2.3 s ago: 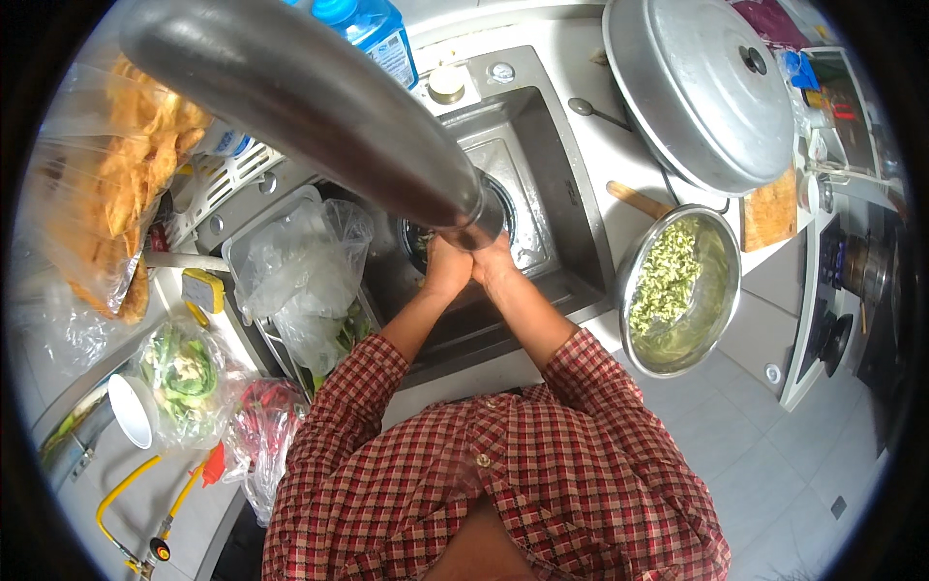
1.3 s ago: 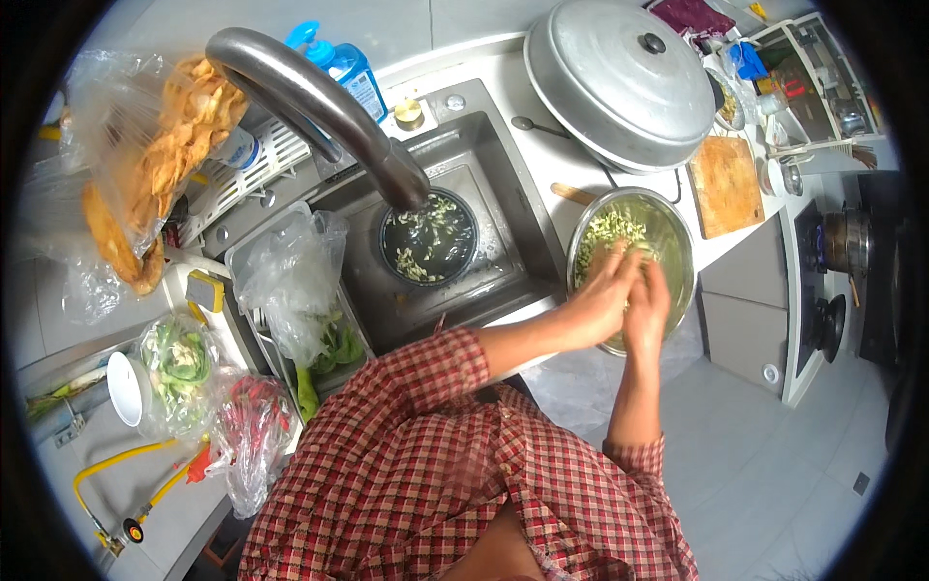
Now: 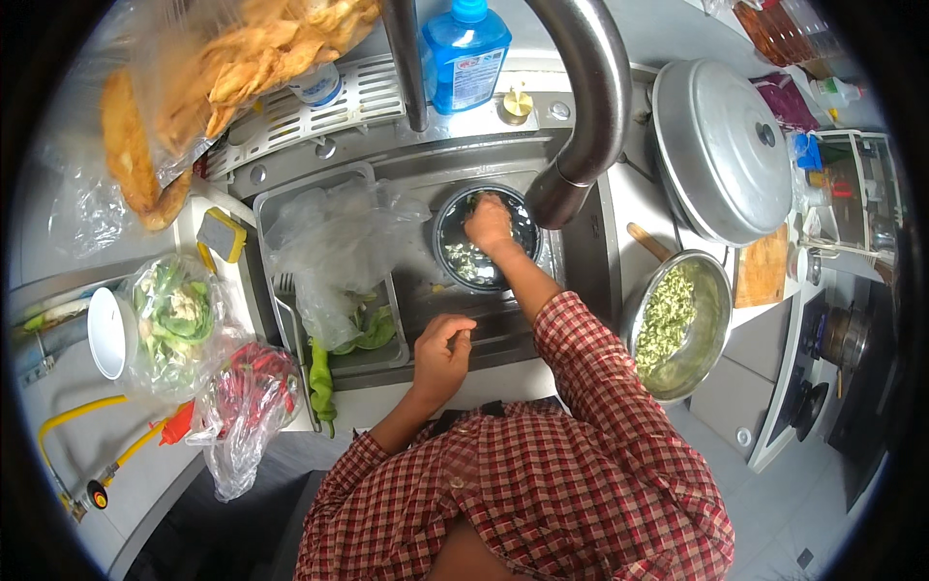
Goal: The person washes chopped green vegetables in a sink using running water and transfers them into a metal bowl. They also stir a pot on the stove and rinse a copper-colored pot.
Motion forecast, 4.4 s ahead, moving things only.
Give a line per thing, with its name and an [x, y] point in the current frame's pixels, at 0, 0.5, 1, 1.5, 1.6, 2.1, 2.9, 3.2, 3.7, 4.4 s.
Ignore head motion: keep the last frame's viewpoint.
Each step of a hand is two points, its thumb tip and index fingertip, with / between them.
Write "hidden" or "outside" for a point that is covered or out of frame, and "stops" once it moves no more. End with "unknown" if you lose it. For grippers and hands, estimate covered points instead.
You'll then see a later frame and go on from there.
handful of chopped green vegetables: [470, 254] [470, 254] [470, 254] [487, 264] [486, 265] [480, 272] hidden hidden hidden hidden
left hand: [465, 332]/[470, 325] [462, 257]/[467, 248] [488, 220]/[485, 215] [478, 240]/[473, 240] [477, 242]/[472, 245] [470, 245]/[465, 247] [522, 249]/[522, 234] [692, 370]/[714, 339] [573, 321]/[581, 303] [433, 337]/[437, 326]
right hand: [473, 214]/[480, 201] [501, 221]/[495, 209] [498, 216]/[495, 213] [490, 242]/[490, 243] [484, 248]/[486, 250] [465, 246]/[459, 254] [518, 251]/[512, 238] [692, 353]/[699, 325] [608, 299]/[601, 284] [471, 236]/[466, 244]

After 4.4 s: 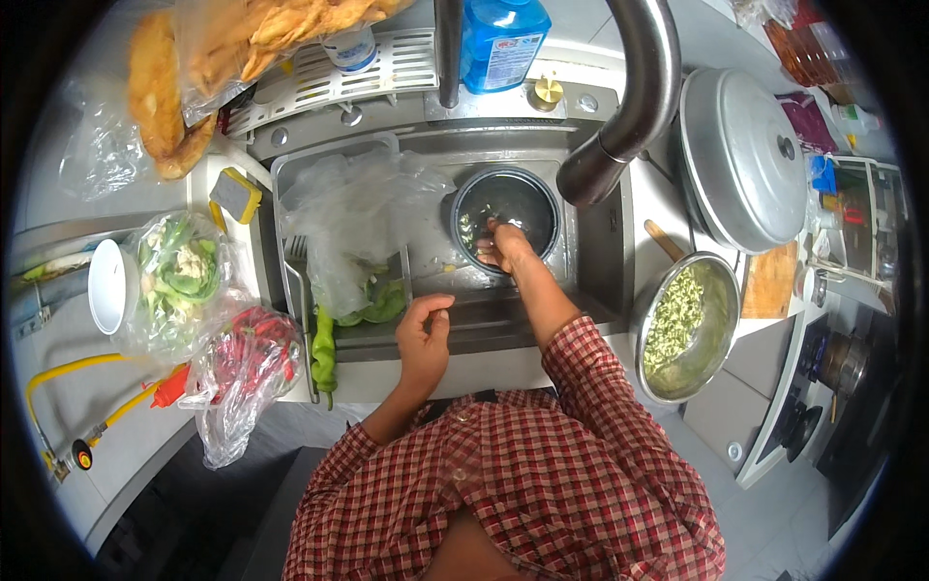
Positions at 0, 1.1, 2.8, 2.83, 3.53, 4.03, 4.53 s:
copper-colored pot with dark interior: [505, 219] [505, 219] [505, 219] [505, 219] [500, 224] [495, 240] [480, 252]
left hand: [444, 314]/[449, 303] [452, 294]/[459, 290] [677, 360]/[686, 357] [676, 365]/[686, 362] [450, 219]/[441, 214] [446, 236]/[434, 233] [467, 210]/[453, 194]
right hand: [487, 219]/[481, 227] [481, 235]/[483, 229] [531, 289]/[545, 270] [531, 284]/[548, 265] [521, 252]/[532, 236] [517, 269]/[518, 254] [490, 275]/[491, 277]

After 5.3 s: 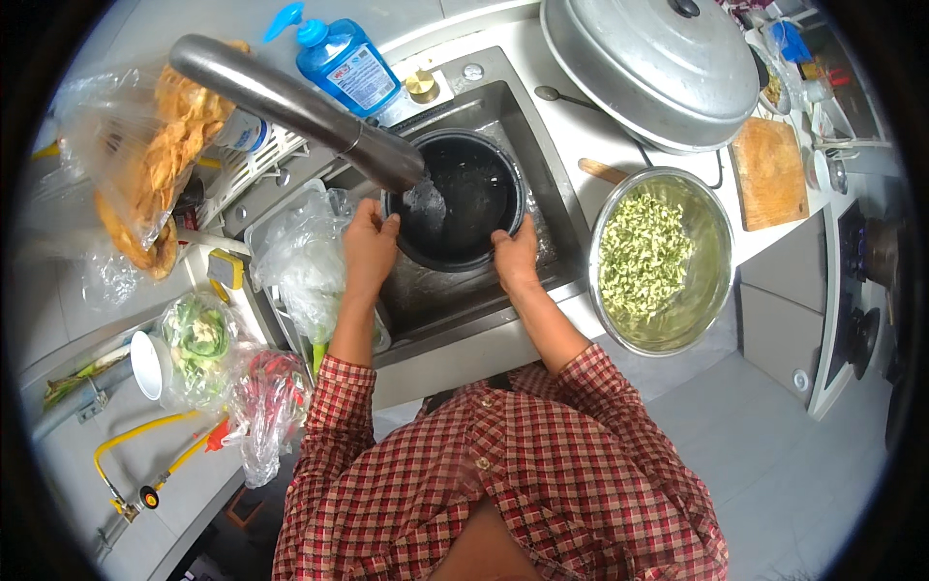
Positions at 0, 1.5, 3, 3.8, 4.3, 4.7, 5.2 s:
copper-colored pot with dark interior: [454, 200] [441, 228] [508, 231] [510, 241] [500, 241] [500, 247] [443, 257]
left hand: [397, 218]/[384, 221] [427, 204]/[419, 197] [397, 248]/[392, 233] [475, 328]/[457, 319] [404, 244]/[394, 245] [405, 253]/[404, 241] [374, 244]/[384, 239]
right hand: [495, 233]/[506, 214] [461, 260]/[446, 264] [497, 267]/[470, 259] [489, 271]/[452, 274] [490, 275]/[459, 276] [489, 277]/[461, 284] [485, 301]/[490, 284]

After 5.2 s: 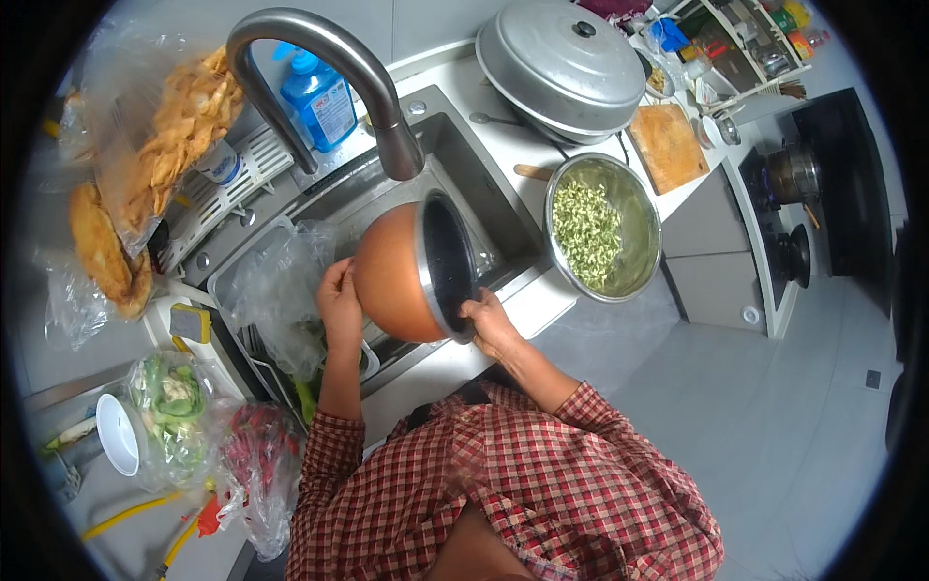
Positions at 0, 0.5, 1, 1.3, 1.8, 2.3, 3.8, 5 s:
copper-colored pot with dark interior: [415, 270] [422, 273] [431, 261] [421, 255] [398, 262] [410, 261] [396, 237] [416, 247]
left hand: [350, 268]/[358, 263] [338, 276]/[351, 277] [343, 277]/[359, 276] [389, 290]/[388, 283] [390, 315]/[384, 301] [410, 307]/[398, 292] [352, 267]/[337, 242] [395, 286]/[383, 265]
right hand: [460, 305]/[458, 291] [473, 301]/[478, 280] [475, 292]/[484, 282] [457, 286]/[471, 276] [398, 138]/[418, 121] [364, 123]/[377, 119] [426, 268]/[420, 267] [394, 232]/[393, 228]

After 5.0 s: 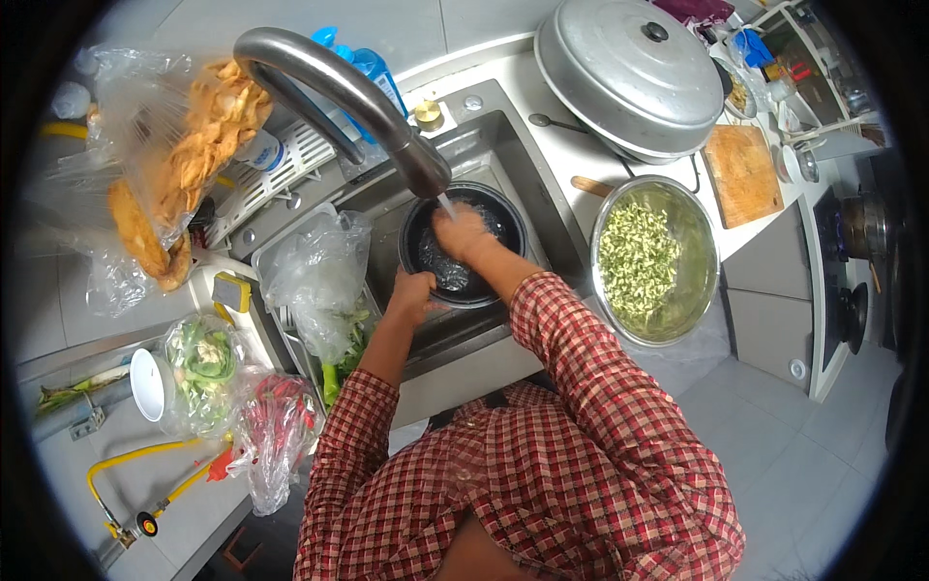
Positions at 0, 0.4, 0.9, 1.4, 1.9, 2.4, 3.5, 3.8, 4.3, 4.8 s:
copper-colored pot with dark interior: [462, 245] [454, 237] [440, 225] [432, 226] [451, 252] [489, 232] [438, 269] [448, 272] [453, 276] [446, 258]
left hand: [434, 282]/[427, 259] [429, 272]/[414, 259] [417, 262]/[381, 233] [401, 262]/[377, 221] [407, 275]/[415, 246] [437, 238]/[433, 204] [418, 313]/[412, 295] [426, 321]/[415, 303] [433, 324]/[421, 305] [425, 306]/[386, 274]
right hand: [443, 226]/[442, 221] [505, 237]/[503, 217] [498, 249]/[507, 240] [480, 254]/[495, 229] [518, 270]/[536, 235] [545, 293]/[560, 251] [434, 130]/[437, 109] [426, 121]/[434, 108] [425, 112]/[435, 109] [501, 205]/[492, 219]

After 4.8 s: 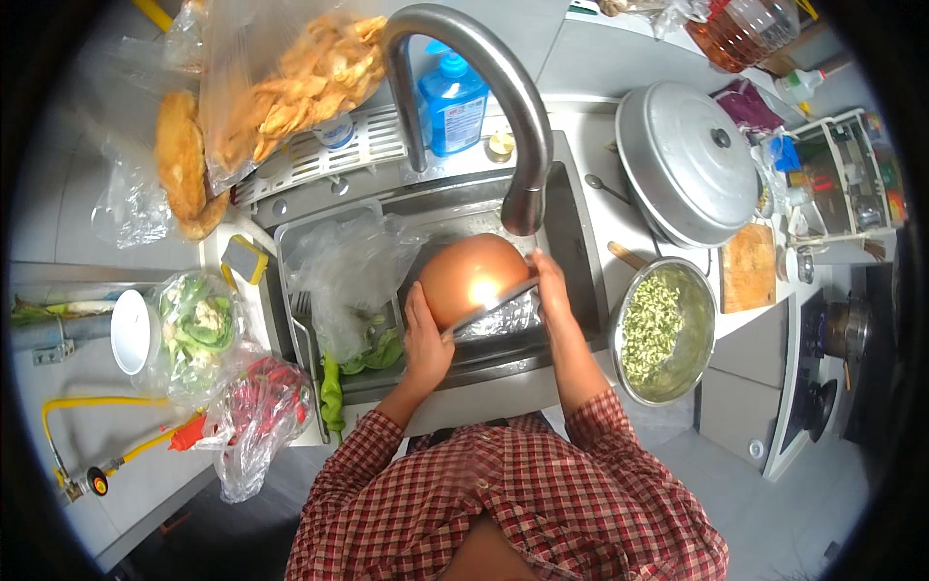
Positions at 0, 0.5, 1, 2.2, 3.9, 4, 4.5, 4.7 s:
copper-colored pot with dark interior: [476, 286] [496, 312] [508, 322] [509, 318] [773, 270] [780, 265] [765, 253] [758, 257]
left hand: [445, 327]/[417, 286] [437, 314]/[438, 307] [445, 325]/[450, 324] [460, 332]/[441, 307] [610, 289]/[605, 261] [580, 294]/[571, 271] [549, 323]/[551, 307] [558, 329]/[560, 315]
right hand: [539, 250]/[525, 259] [574, 309]/[558, 292] [584, 319]/[567, 301] [578, 296]/[558, 286] [769, 308]/[772, 319] [776, 298]/[779, 303] [756, 293]/[757, 288] [745, 295]/[748, 293]

